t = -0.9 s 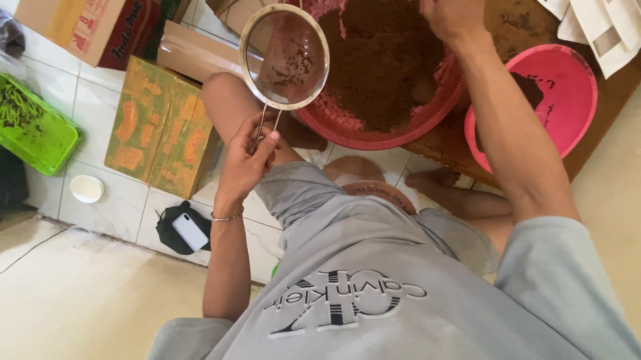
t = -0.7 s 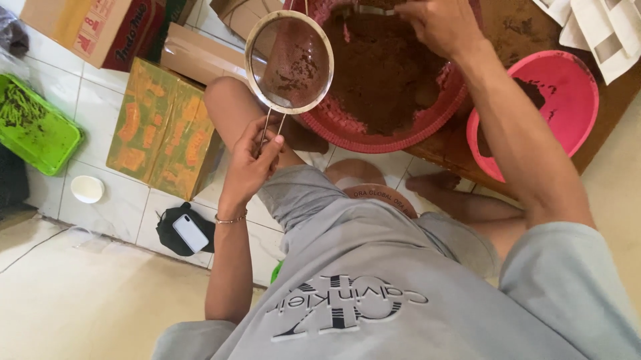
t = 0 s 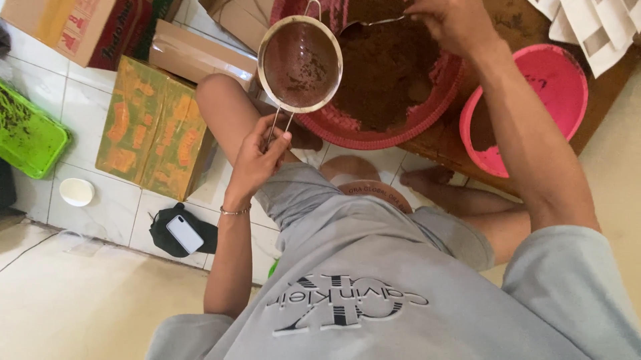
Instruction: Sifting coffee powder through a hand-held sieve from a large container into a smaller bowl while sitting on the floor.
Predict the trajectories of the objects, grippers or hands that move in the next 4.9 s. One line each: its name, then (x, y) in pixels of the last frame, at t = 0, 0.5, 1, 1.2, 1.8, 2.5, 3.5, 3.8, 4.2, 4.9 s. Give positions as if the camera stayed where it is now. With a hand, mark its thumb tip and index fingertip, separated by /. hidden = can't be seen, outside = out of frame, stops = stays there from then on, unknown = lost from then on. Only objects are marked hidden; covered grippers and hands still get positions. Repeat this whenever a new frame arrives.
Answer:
round metal hand sieve: (299, 65) (299, 65) (306, 56) (338, 38) (340, 51) (319, 55) (328, 67) (338, 80) (330, 82) (322, 67)
metal spoon: (381, 21) (398, 16) (418, 10) (418, 19) (400, 47) (443, 85) (412, 135) (421, 124) (406, 138) (416, 95)
left hand: (285, 135)/(284, 116) (284, 135)/(283, 117) (293, 125)/(289, 106) (318, 106)/(314, 89) (317, 118)/(315, 100) (296, 124)/(296, 105) (301, 139)/(300, 113) (304, 146)/(306, 121) (299, 146)/(299, 120) (295, 137)/(294, 112)
right hand: (419, 14)/(409, 15) (434, 7)/(434, 3) (451, 21)/(446, 14) (446, 41)/(448, 30) (432, 70)/(429, 57) (452, 101)/(454, 94) (414, 156)/(416, 151) (427, 143)/(428, 131) (411, 159)/(412, 154) (431, 130)/(432, 117)

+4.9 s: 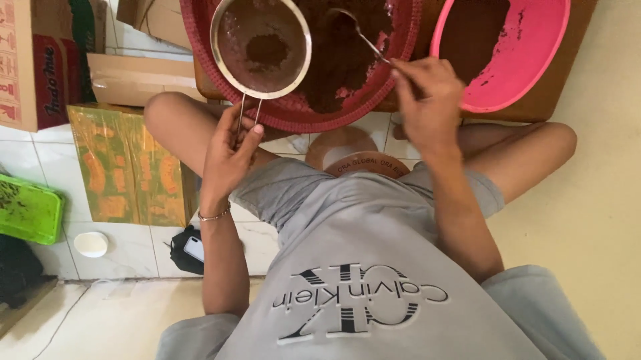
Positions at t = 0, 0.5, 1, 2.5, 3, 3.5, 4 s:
round metal hand sieve: (260, 45) (252, 35) (253, 32) (255, 21) (249, 17) (186, 28) (243, 26)
metal spoon: (369, 42) (396, 18) (367, 16) outside outside outside outside
left hand: (259, 129)/(250, 103) (254, 127)/(248, 99) (254, 122)/(245, 97) (262, 114)/(259, 90) (258, 111)/(253, 88) (218, 118)/(217, 98) (266, 118)/(256, 98)
right hand: (396, 76)/(393, 61) (407, 39)/(408, 23) (378, 52)/(375, 37) (371, 27)/(365, 6) (359, 2)/outside (351, 12)/(352, 5) outside

